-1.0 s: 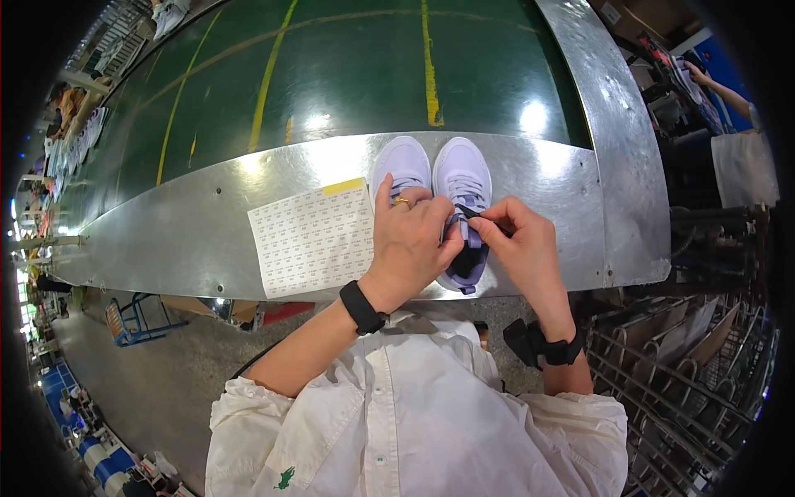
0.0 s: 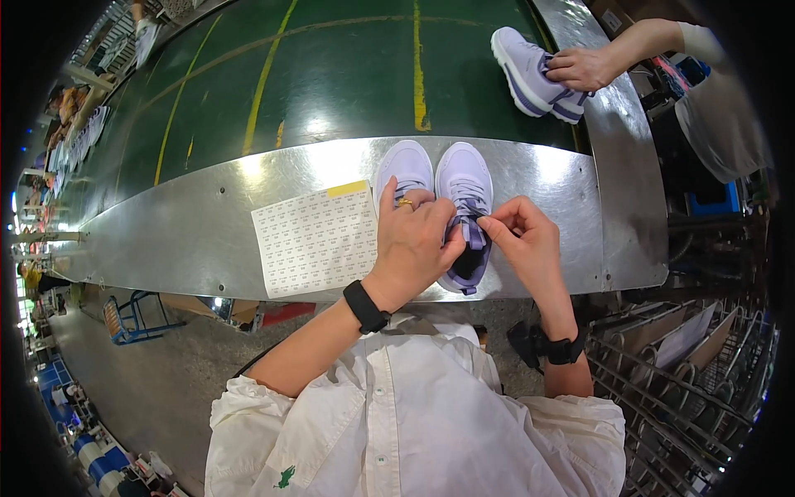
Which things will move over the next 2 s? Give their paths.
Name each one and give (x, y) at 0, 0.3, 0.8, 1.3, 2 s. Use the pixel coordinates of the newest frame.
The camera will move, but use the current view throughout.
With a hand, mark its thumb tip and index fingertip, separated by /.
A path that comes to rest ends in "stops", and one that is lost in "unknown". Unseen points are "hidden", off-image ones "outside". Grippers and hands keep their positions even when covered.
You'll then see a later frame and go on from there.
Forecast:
pair of lavender sneakers: (442, 201) (442, 201) (441, 203) (437, 212) (406, 3)
small black thread snips: (497, 222) (492, 222) (529, 202) (529, 221) hidden
left hand: (457, 227)/(448, 218) (458, 228)/(447, 219) (459, 226)/(454, 216) (350, 236)/(342, 215) (320, 265)/(302, 240)
right hand: (482, 224)/(492, 223) (476, 223)/(491, 218) (519, 208)/(532, 203) (428, 290)/(439, 254) outside

